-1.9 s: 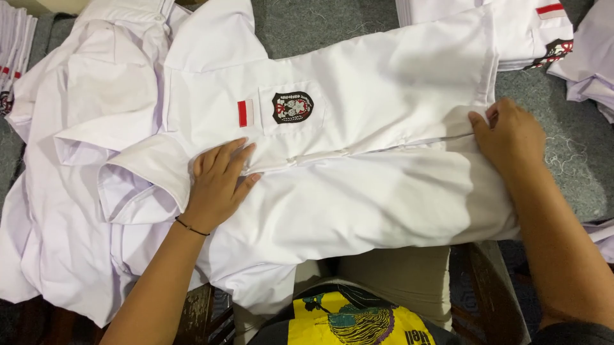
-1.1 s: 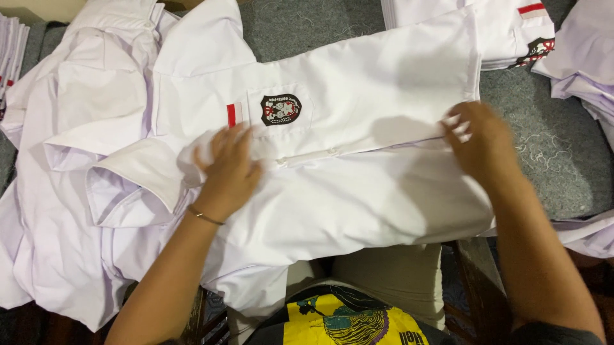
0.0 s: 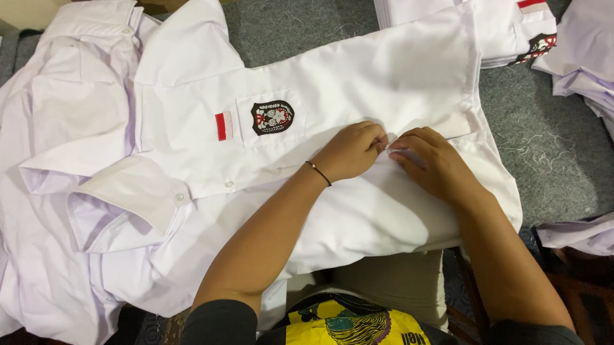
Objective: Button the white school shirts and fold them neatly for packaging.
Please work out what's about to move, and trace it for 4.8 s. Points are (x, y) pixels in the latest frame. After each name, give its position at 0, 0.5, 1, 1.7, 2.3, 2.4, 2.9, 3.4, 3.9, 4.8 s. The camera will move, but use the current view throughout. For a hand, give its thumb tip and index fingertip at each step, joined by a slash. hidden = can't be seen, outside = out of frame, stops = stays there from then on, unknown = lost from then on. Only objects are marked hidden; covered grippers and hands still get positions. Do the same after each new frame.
right hand: (394, 157)/(394, 150) (391, 153)/(395, 148) (392, 151)/(394, 148) (392, 151)/(395, 151) (392, 148)/(396, 148) (391, 147)/(395, 148) (391, 152)/(396, 144) (393, 149)/(398, 148) (391, 150)/(397, 149) (403, 145)/(395, 151)

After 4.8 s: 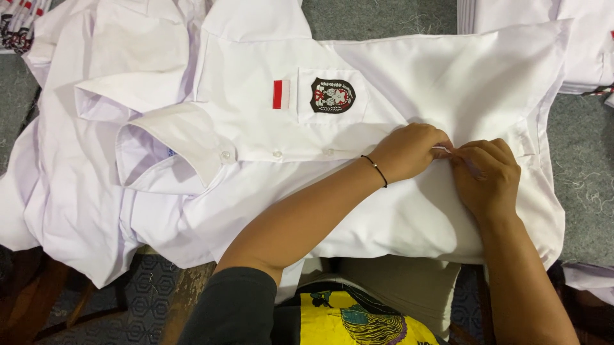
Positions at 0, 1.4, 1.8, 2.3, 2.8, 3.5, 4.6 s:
white school shirt with pocket badge: (350, 144) (354, 132) (354, 132) (355, 133) (356, 137) (402, 157) (438, 201)
left hand: (444, 151)/(448, 152) (434, 161)/(443, 158) (435, 161)/(441, 159) (435, 164)/(439, 162) (433, 167)/(439, 165) (303, 195)/(312, 176) (265, 136)/(223, 104)
right hand: (461, 153)/(452, 157) (532, 145)/(539, 142) (556, 143)/(557, 126) (569, 141)/(569, 128) (546, 143)/(558, 159) outside (422, 151)/(427, 140)

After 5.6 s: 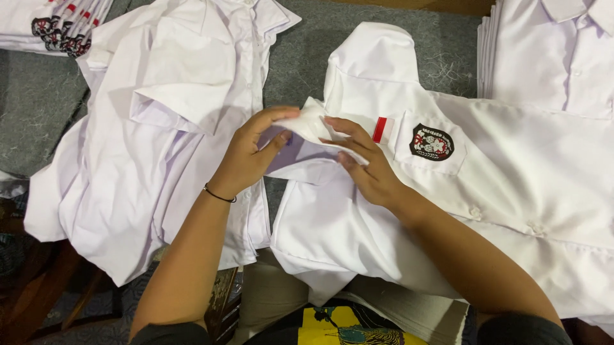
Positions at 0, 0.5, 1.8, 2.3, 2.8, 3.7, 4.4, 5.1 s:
white school shirt with pocket badge: (456, 199) (453, 199) (448, 198) (443, 198) (437, 199) (438, 198) (446, 195) (439, 197)
left hand: (288, 132)/(297, 114) (284, 139)/(288, 137) (279, 160)/(281, 136) (282, 148)/(289, 127) (276, 147)/(278, 132) (303, 161)/(315, 146) (307, 159)/(311, 152) (274, 145)/(273, 127)
right hand: (339, 153)/(317, 140) (353, 148)/(348, 156) (332, 173)/(319, 164) (319, 169)/(314, 153) (335, 155)/(327, 152) (335, 157)/(328, 155) (341, 160)/(348, 175) (337, 155)/(321, 143)

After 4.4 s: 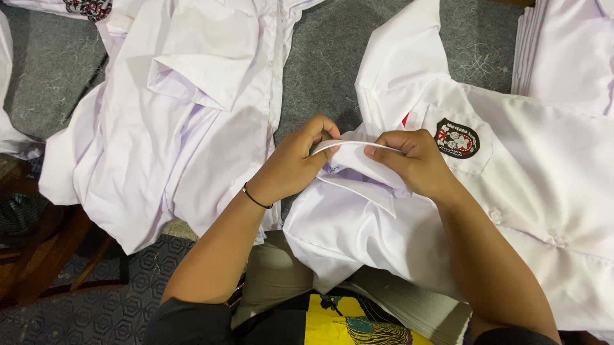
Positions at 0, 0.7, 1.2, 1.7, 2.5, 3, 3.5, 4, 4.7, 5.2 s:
white school shirt with pocket badge: (482, 199) (475, 200) (485, 201) (496, 202) (503, 204) (482, 202) (498, 203) (499, 204) (506, 205) (508, 206)
left hand: (334, 148)/(338, 140) (299, 129)/(300, 110) (320, 147)/(323, 124) (335, 143)/(338, 124) (335, 146)/(337, 133) (321, 136)/(329, 127) (332, 141)/(337, 122) (336, 166)/(345, 153) (327, 149)/(339, 152) (343, 169)/(340, 154)
right hand: (369, 151)/(374, 168) (367, 146)/(351, 132) (375, 143)/(378, 133) (384, 138)/(385, 129) (405, 99)/(409, 72) (363, 146)/(356, 132) (387, 126)/(382, 127) (406, 112)/(402, 112) (389, 131)/(388, 118) (380, 140)/(385, 142)

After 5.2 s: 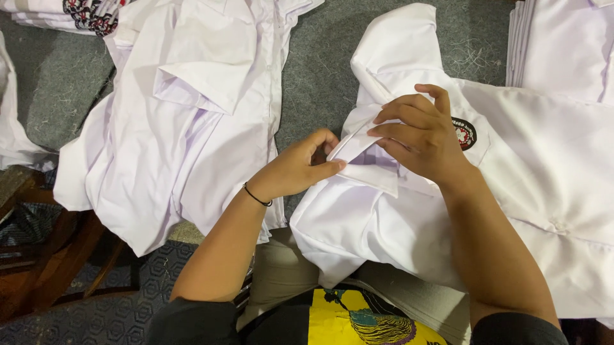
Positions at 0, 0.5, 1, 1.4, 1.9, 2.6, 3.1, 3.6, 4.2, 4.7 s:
left hand: (338, 165)/(336, 151) (338, 162)/(346, 157) (343, 159)/(344, 154) (342, 164)/(351, 141) (348, 164)/(354, 134) (349, 162)/(349, 120) (346, 151)/(347, 131) (347, 161)/(361, 146) (351, 151)/(360, 145) (353, 162)/(367, 142)
right hand: (373, 135)/(377, 137) (374, 132)/(376, 133) (378, 121)/(380, 124) (381, 117)/(382, 118) (380, 113)/(382, 111) (373, 124)/(366, 132) (378, 118)/(376, 127) (382, 122)/(375, 129) (383, 119)/(376, 126) (390, 119)/(379, 123)

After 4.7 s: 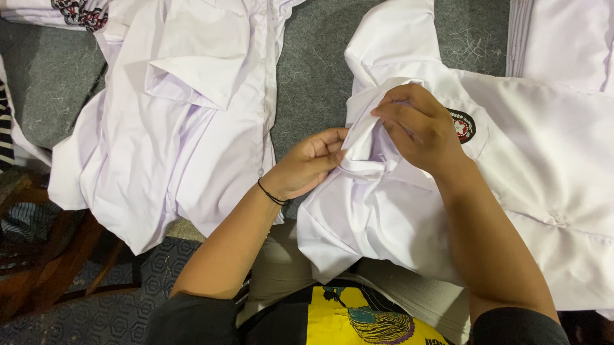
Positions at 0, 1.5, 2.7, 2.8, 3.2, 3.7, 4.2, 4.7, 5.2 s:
white school shirt with pocket badge: (497, 186) (480, 188) (493, 187) (492, 187) (466, 207) (463, 186) (462, 181) (437, 191) (412, 197)
left hand: (348, 155)/(363, 134) (339, 150)/(345, 143) (354, 154)/(344, 154) (352, 154)/(341, 155) (359, 167)/(356, 162) (336, 130)/(318, 128) (330, 193)/(312, 151) (237, 74)/(268, 68) (330, 227)/(321, 218)
right hand: (385, 110)/(374, 114) (370, 185)/(378, 182) (388, 174)/(398, 174) (388, 174)/(400, 175) (408, 134)/(422, 112) (422, 91)/(404, 78) (467, 89)/(477, 69) (525, 177)/(511, 163) (469, 242)/(476, 248)

